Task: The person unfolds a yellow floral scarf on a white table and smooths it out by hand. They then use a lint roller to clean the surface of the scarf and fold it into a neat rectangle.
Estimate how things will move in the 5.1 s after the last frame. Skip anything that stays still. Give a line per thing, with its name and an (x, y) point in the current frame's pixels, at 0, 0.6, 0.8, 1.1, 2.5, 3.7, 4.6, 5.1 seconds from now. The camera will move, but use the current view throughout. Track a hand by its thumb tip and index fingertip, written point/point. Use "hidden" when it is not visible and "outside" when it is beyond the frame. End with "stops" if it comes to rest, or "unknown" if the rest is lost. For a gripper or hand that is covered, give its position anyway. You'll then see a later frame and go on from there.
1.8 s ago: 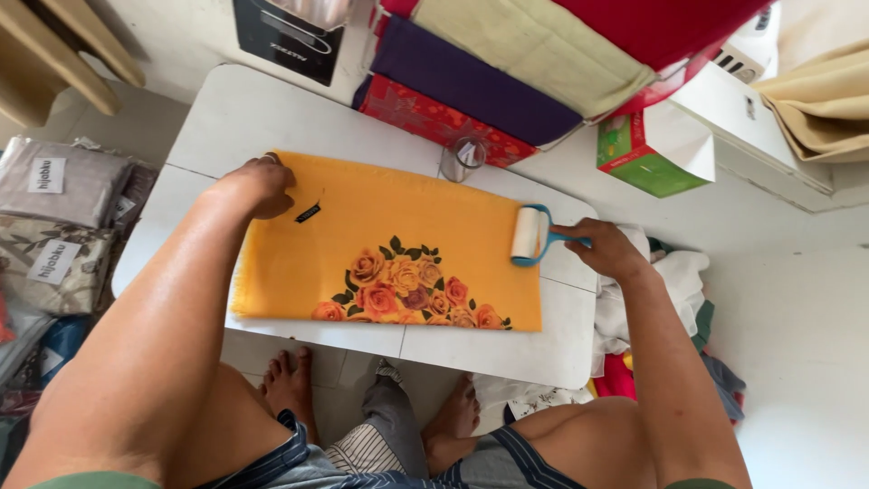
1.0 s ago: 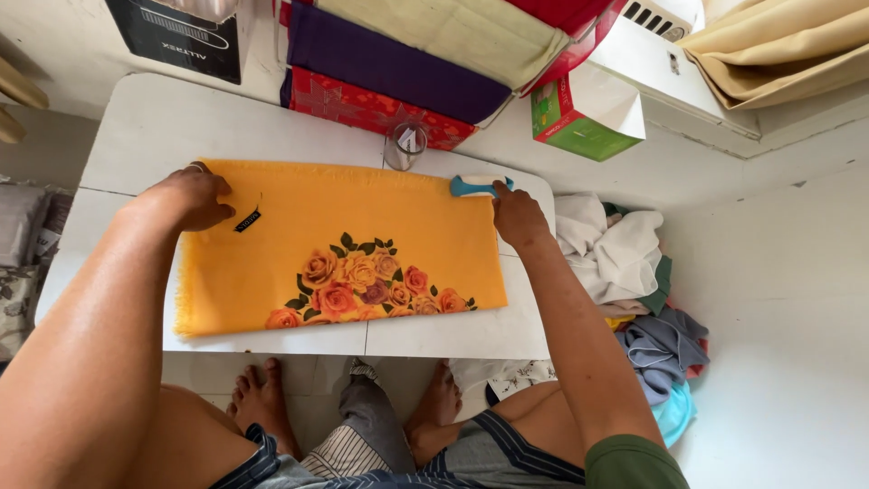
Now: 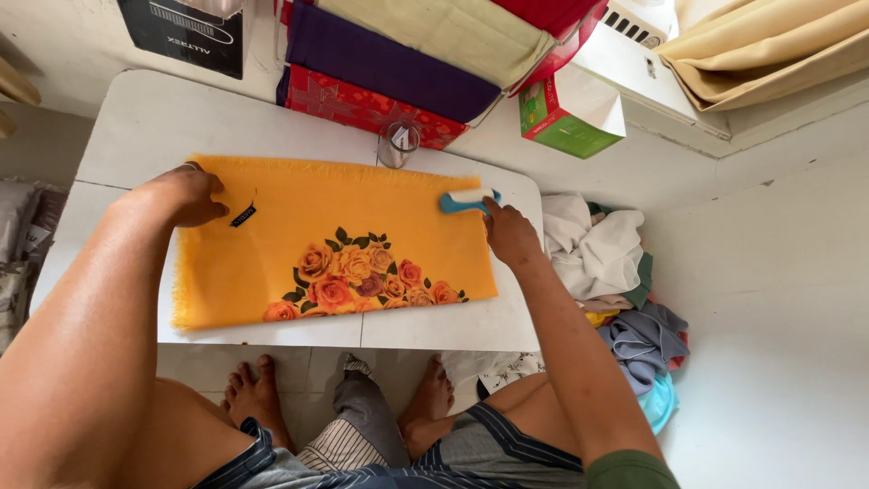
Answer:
blue lint roller: (470, 202) (486, 292) (450, 289) (424, 212) (378, 176) (331, 166) (306, 263) (286, 212)
right hand: (488, 219)/(488, 199) (517, 297)/(508, 284) (478, 293)/(467, 280) (442, 223)/(438, 210) (389, 192)/(394, 177) (339, 184)/(347, 168) (318, 285)/(322, 266) (294, 233)/(302, 217)

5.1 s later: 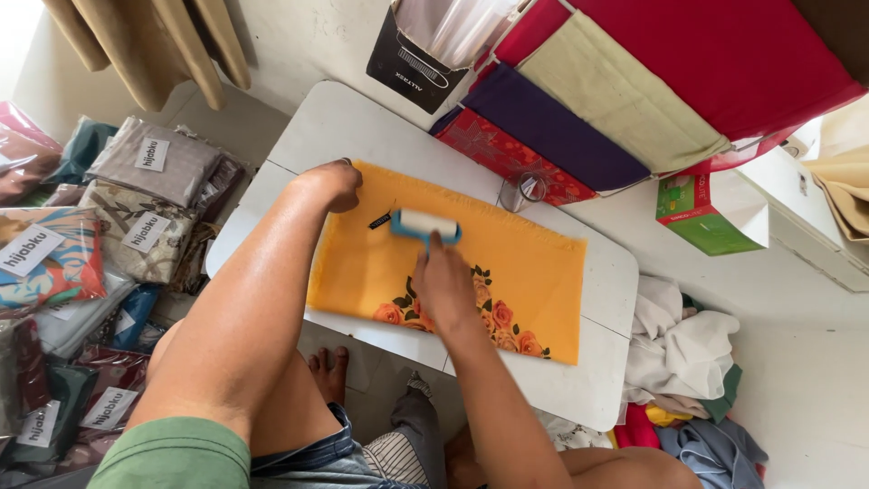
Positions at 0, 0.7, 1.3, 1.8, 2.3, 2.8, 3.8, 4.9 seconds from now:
blue lint roller: (426, 228) (391, 284) (384, 213) (358, 306) (372, 180) (350, 310) (416, 201) (791, 210)
left hand: (348, 199)/(354, 190) (340, 192)/(346, 190) (337, 167)/(358, 163) (331, 171)/(351, 160) (337, 162)/(352, 155) (343, 170)/(360, 169) (356, 193)/(360, 191) (357, 186)/(366, 175)
right hand: (429, 249)/(435, 236) (395, 313)/(399, 288) (374, 242)/(391, 222) (361, 341)/(372, 312) (359, 202)/(378, 188) (348, 345)/(357, 318) (452, 215)/(443, 201) (801, 253)/(821, 233)

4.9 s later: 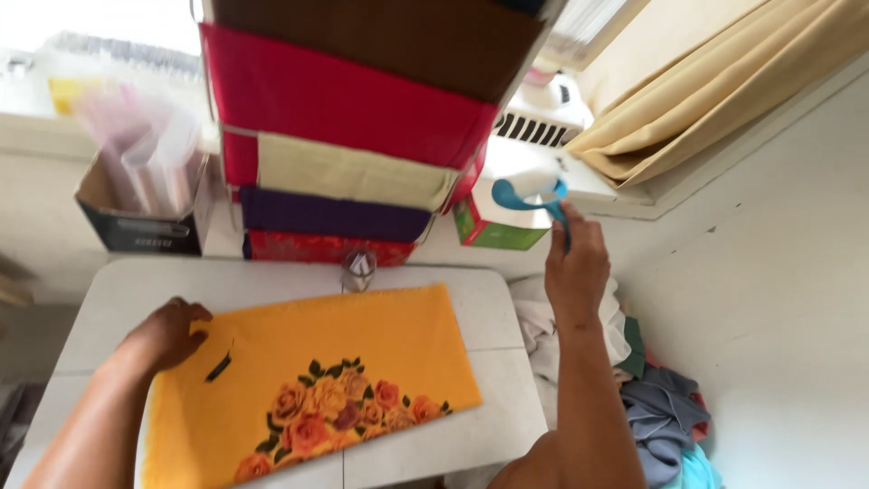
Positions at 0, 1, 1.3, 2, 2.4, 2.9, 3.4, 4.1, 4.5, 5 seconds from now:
yellow floral scarf: (319, 380) (339, 364) (346, 382) (366, 316) (355, 369) (342, 392) stops
blue lint roller: (534, 194) (541, 213) (541, 213) (541, 213) (541, 213) (541, 213) (541, 213) (542, 218) (467, 351) (460, 356)
left hand: (198, 336)/(206, 319) (214, 340)/(224, 319) (214, 373)/(219, 351) (198, 323)/(219, 311) (223, 436)/(219, 424) (232, 431)/(242, 338) (222, 418)/(228, 333) (259, 379)/(248, 332) (232, 392)/(235, 334) (224, 393)/(227, 342)
right hand: (557, 225)/(562, 203) (436, 306)/(435, 287) (470, 330)/(464, 313) (533, 313)/(519, 297) (478, 408)/(473, 388) (460, 395)/(448, 316) (449, 338)/(439, 293) (584, 264)/(586, 227) (494, 365)/(486, 342) (487, 362)/(484, 340)

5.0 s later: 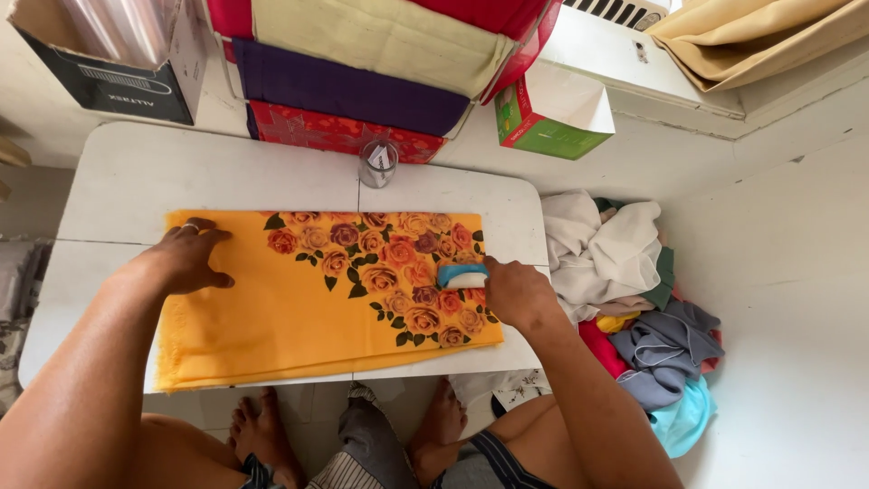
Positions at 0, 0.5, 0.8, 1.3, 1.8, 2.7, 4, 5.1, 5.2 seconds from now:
blue lint roller: (466, 276) (465, 276) (459, 216) (460, 225) (460, 296) (475, 306) (216, 255) (420, 234) (386, 236)
left hand: (223, 286)/(226, 236) (224, 283)/(222, 235) (223, 282)/(220, 234) (224, 279)/(221, 234) (225, 279)/(223, 235) (226, 291)/(227, 236) (182, 252)/(178, 225) (177, 260)/(192, 237) (169, 253)/(188, 232)
right hand: (493, 284)/(493, 262) (494, 282)/(490, 259) (479, 251)/(481, 217) (477, 256)/(482, 225) (486, 308)/(488, 285) (495, 340)/(497, 309) (262, 250)/(234, 238) (457, 231)/(435, 220) (422, 228)/(398, 220)

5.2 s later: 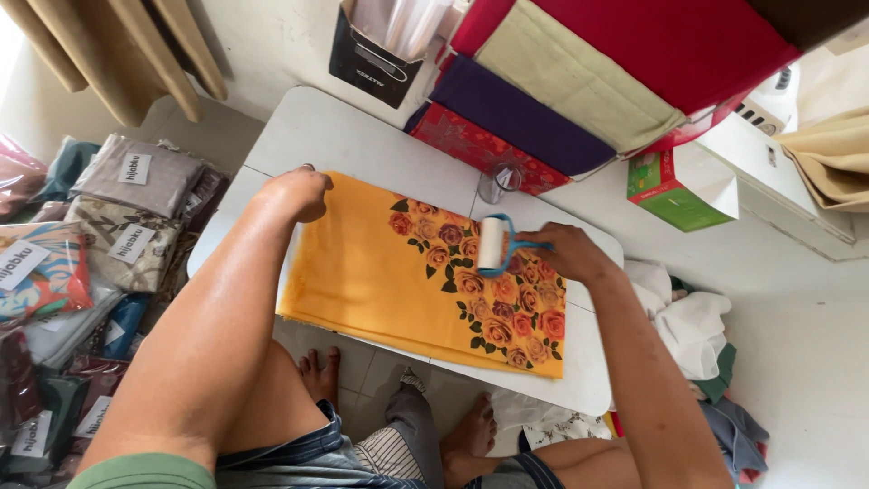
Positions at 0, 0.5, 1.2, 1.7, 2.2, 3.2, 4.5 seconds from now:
blue lint roller: (498, 246) (329, 207) (538, 279) (475, 277) (325, 249) (489, 312) (567, 359)
left hand: (313, 201)/(327, 188) (314, 195)/(321, 155) (317, 218)/(322, 209) (313, 208)/(322, 201) (317, 204)/(334, 200) (328, 217)/(334, 204) (335, 222)/(335, 205)
right hand: (535, 249)/(514, 235) (375, 212)/(349, 197) (577, 293)/(560, 275) (516, 285)/(493, 273) (370, 261)/(347, 245) (527, 323)/(505, 312) (609, 380)/(587, 362)

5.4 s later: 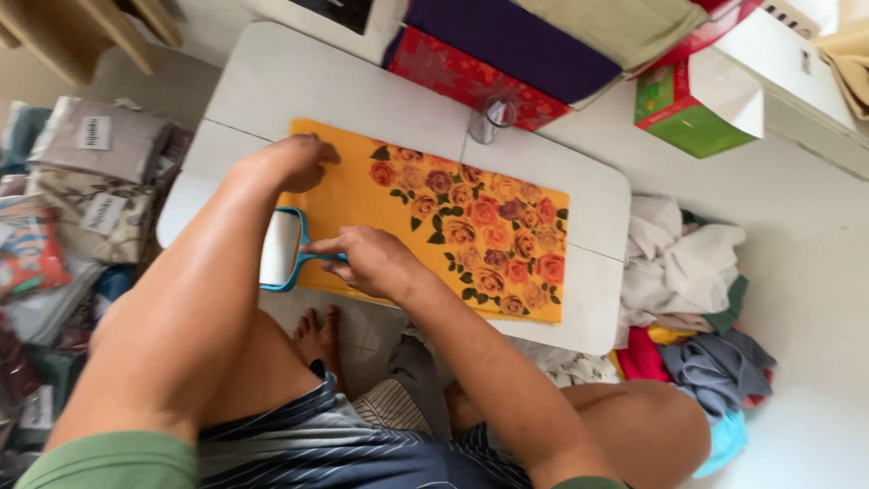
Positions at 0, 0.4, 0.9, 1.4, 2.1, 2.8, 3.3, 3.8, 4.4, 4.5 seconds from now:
blue lint roller: (285, 250) (483, 277) (570, 281) (563, 188) (562, 262) (505, 198) (313, 143) (497, 195) (560, 241) (544, 238)
left hand: (320, 170)/(330, 165) (322, 209)/(332, 162) (331, 200)/(327, 160) (326, 192)/(326, 159) (328, 188)/(325, 158) (301, 167)/(299, 144) (279, 140)/(283, 121) (297, 163)/(308, 156) (296, 163)/(303, 149) (298, 164)/(305, 148)
right hand: (328, 265)/(304, 251) (524, 293)/(505, 276) (598, 314)/(586, 283) (575, 214)/(580, 191) (582, 282)/(578, 262) (548, 206)/(526, 194) (354, 141)/(327, 135) (541, 214)/(522, 194) (604, 253)/(581, 238) (586, 249)/(562, 238)

